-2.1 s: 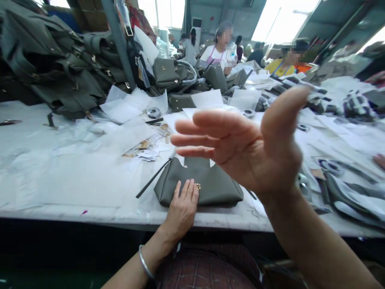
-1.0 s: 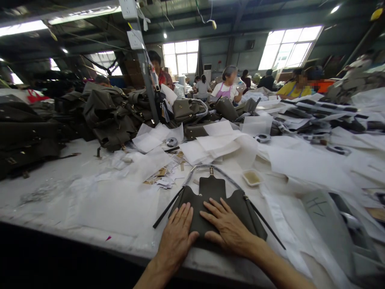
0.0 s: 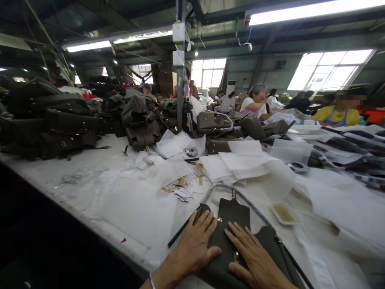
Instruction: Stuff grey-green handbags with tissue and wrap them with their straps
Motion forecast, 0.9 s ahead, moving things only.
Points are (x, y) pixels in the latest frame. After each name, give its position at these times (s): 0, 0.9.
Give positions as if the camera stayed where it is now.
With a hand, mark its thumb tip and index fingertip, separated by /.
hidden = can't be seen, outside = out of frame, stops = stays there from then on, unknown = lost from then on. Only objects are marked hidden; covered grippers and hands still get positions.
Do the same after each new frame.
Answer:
left hand: (220, 251)/(219, 220) (233, 264)/(230, 234)

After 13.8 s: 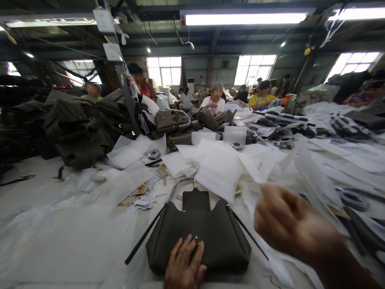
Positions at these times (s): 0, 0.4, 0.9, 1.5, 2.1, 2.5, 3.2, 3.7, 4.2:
wide white tissue sheet: (219, 169) (217, 170) (211, 167) (213, 164) (203, 224) (196, 231) (198, 228) stops

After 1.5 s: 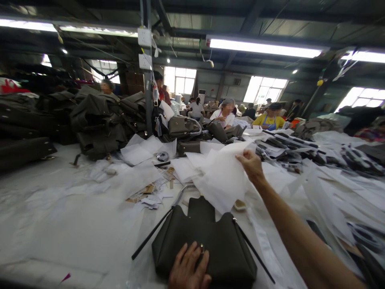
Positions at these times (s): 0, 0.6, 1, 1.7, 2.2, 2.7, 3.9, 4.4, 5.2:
wide white tissue sheet: (226, 174) (211, 232) (205, 237) (206, 235) (204, 233) (205, 235) (206, 242) (203, 243) (205, 246)
left hand: (206, 271)/(209, 254) (199, 280)/(206, 265) outside/(205, 280) (194, 257)/(202, 248) (199, 268)/(204, 261) (205, 258)/(203, 254) (207, 264)/(208, 266) (197, 239)/(200, 236) (201, 219)/(199, 222)
right hand: (235, 156)/(238, 157) (196, 252)/(192, 252) (189, 257)/(184, 265) (207, 248)/(203, 252) (208, 248)/(205, 250) (211, 256)/(207, 260) (216, 239)/(210, 236) (203, 225)/(201, 225) (208, 220)/(208, 227)

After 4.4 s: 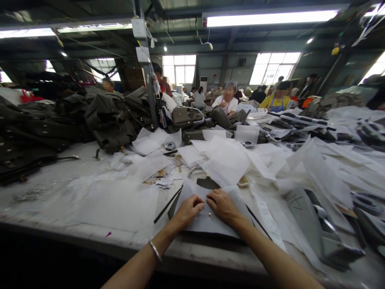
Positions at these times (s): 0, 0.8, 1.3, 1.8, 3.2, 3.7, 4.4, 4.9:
left hand: (203, 207)/(206, 205) (206, 194)/(205, 196) (208, 193)/(204, 194) (204, 189)/(202, 194) (205, 199)/(211, 207) (198, 195)/(199, 193) (205, 198)/(205, 199) (204, 196)/(206, 199)
right hand: (208, 197)/(206, 198) (212, 194)/(213, 199) (211, 190)/(212, 198) (210, 190)/(213, 199) (207, 197)/(214, 202) (216, 191)/(216, 188) (208, 195)/(209, 200) (209, 194)/(211, 202)

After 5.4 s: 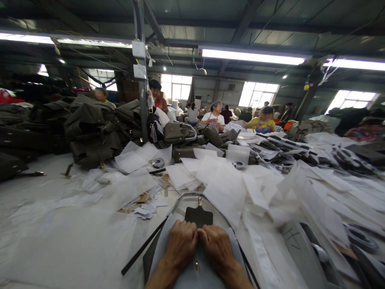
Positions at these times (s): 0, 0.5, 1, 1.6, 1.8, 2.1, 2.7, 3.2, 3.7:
wide white tissue sheet: (197, 258) (197, 258) (196, 258) (198, 261) (198, 263) (198, 263) (199, 266) stops
left hand: (193, 229)/(194, 237) (193, 228)/(195, 224) (193, 231)/(194, 235) (196, 227)/(194, 231) (194, 226)/(193, 229) (194, 228)/(194, 231) (188, 229)/(189, 224) (182, 234)/(191, 235) (184, 274)/(203, 267)
right hand: (200, 230)/(203, 240) (202, 229)/(204, 238) (199, 229)/(199, 230) (200, 223)/(203, 233) (200, 222)/(204, 217) (203, 221)/(209, 204) (207, 223)/(201, 236) (194, 240)/(204, 244) (196, 240)/(203, 244)

